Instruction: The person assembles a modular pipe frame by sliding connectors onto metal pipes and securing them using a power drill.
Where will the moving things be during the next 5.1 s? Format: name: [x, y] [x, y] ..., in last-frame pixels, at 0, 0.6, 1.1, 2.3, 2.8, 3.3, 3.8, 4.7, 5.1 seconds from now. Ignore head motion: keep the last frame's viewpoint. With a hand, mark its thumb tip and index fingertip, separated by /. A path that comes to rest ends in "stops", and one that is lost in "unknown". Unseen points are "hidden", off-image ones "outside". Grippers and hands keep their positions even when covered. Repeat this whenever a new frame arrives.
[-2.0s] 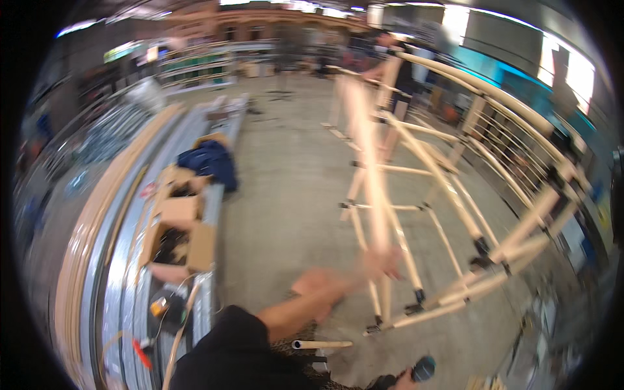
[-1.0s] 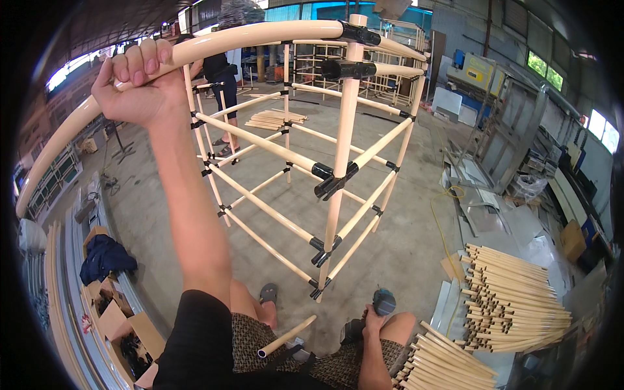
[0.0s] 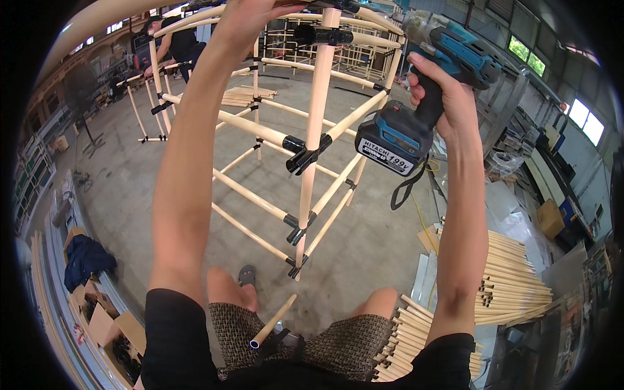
beige pipe: [132, 9] [106, 15] hidden hidden hidden hidden outside stops
beige pipe: [274, 321] [274, 321] [274, 321] [274, 321] [274, 321] [274, 321] [274, 321] [291, 319] [230, 257]
blue and black cordless drill: [429, 97] [414, 90] [418, 82] [426, 80] [425, 80] [426, 78] [435, 101] [409, 119] [419, 114]
left hand: outside outside outside outside outside outside [285, 294]/[294, 286] [294, 324]/[303, 318] [260, 275]/[263, 265]
right hand: [416, 59]/[412, 60] [401, 52]/[399, 55] [398, 55]/[400, 55] [404, 48]/[408, 53] [402, 51]/[406, 54] [401, 52]/[408, 56] [423, 79]/[428, 83] [393, 94]/[400, 97] [398, 91]/[400, 88]

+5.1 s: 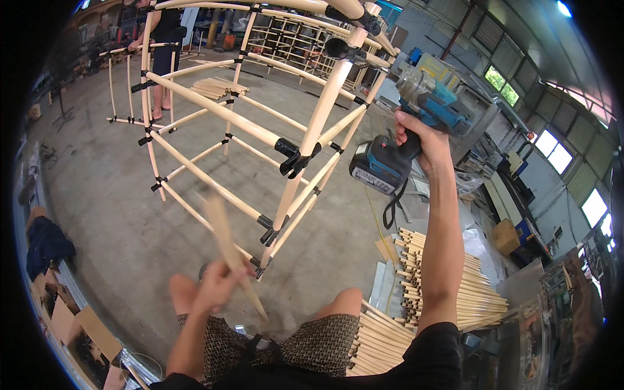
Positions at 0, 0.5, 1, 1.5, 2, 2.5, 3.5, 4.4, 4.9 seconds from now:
beige pipe: [232, 255] [152, 260] [159, 122] [168, 81] [178, 32] [171, 26] [210, 29] [177, 35] [123, 62]
left hand: [241, 274]/[242, 264] [179, 242]/[186, 242] [256, 56]/[263, 54] [301, 49]/[303, 43] [327, 38]/[332, 34] [323, 39]/[337, 41] [341, 44]/[340, 53] [343, 44]/[336, 48] [357, 49]/[347, 59]

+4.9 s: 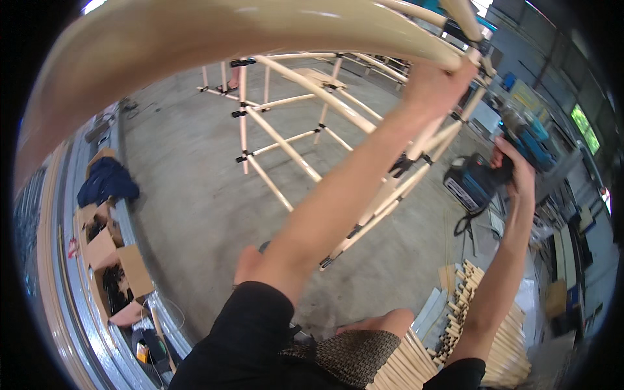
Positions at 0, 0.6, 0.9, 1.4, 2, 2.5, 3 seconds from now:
beige pipe: [234, 27] [313, 2] hidden hidden hidden hidden hidden
blue and black cordless drill: [505, 164] [489, 162] [448, 165] stops
left hand: [471, 63]/[459, 71] [453, 53]/[447, 56] unknown
right hand: [497, 136]/[496, 138] [488, 138]/[483, 144] [486, 241]/[493, 224] outside [360, 382]/[351, 386] outside/[359, 389] outside

